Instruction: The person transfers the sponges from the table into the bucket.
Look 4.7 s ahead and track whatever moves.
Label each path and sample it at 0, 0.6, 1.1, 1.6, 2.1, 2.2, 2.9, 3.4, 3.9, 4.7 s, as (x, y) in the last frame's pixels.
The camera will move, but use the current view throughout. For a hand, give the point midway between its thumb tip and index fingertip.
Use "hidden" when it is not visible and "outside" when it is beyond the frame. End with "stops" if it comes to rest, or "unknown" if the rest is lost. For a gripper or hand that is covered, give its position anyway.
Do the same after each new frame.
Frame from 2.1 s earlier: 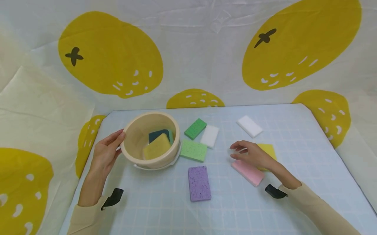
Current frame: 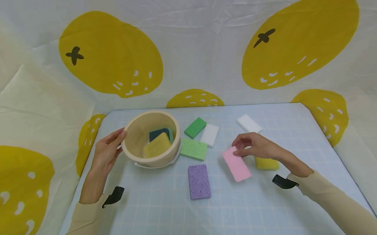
pink sponge: (237, 164) (224, 153) (212, 145) (200, 133) (185, 127) (182, 127) (161, 128) (152, 134) (147, 143) (149, 146)
right hand: (235, 152) (225, 140) (214, 132) (203, 120) (189, 114) (185, 113) (164, 116) (154, 122) (146, 132) (143, 137)

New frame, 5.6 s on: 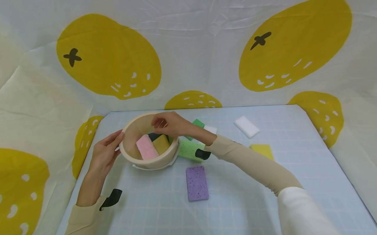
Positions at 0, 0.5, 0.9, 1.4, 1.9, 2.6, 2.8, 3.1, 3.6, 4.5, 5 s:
right hand: (151, 130) (166, 124) (183, 121) (201, 120) (220, 122) (242, 128) (248, 130) (255, 135) (265, 144) (267, 150) (268, 145)

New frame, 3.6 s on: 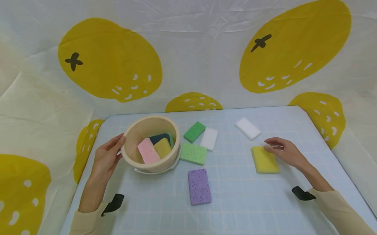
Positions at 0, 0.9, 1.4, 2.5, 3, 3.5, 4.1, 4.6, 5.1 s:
yellow sponge: (265, 159) (264, 161) (263, 157) (247, 141) (237, 133) (222, 127) (207, 121) (191, 120) (176, 123)
right hand: (267, 145) (269, 151) (270, 146) (252, 130) (243, 121) (229, 115) (213, 108) (197, 107) (180, 111)

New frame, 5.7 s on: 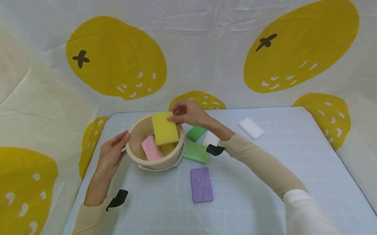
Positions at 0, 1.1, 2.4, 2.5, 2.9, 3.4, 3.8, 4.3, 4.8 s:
yellow sponge: (165, 129) (150, 145) stops
right hand: (168, 117) (147, 135) (177, 115) (181, 114) (195, 114) (209, 117) (216, 120) (219, 128) (219, 133)

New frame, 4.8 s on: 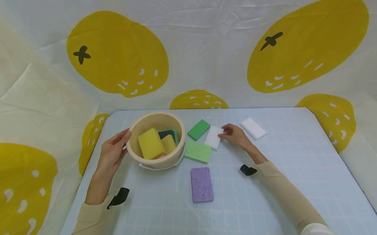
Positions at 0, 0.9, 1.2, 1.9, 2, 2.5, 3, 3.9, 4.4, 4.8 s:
thick white sponge: (214, 137) (213, 129) (210, 126) (198, 118) (195, 117) (176, 121) (169, 128) (167, 136) stops
right hand: (221, 133) (221, 121) (219, 117) (207, 107) (203, 106) (183, 109) (172, 116) (164, 125) (168, 120) (180, 117)

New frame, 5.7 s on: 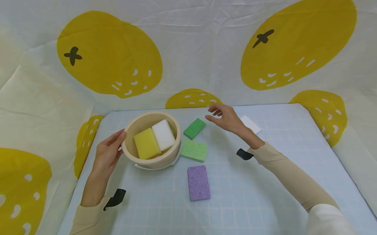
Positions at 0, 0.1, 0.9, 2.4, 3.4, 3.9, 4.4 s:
thin white sponge: (251, 125) (251, 125) hidden (246, 125) (236, 121) (229, 117) (218, 112)
right hand: (207, 115) (209, 115) (234, 114) (248, 120) (242, 114) (234, 110) (224, 104)

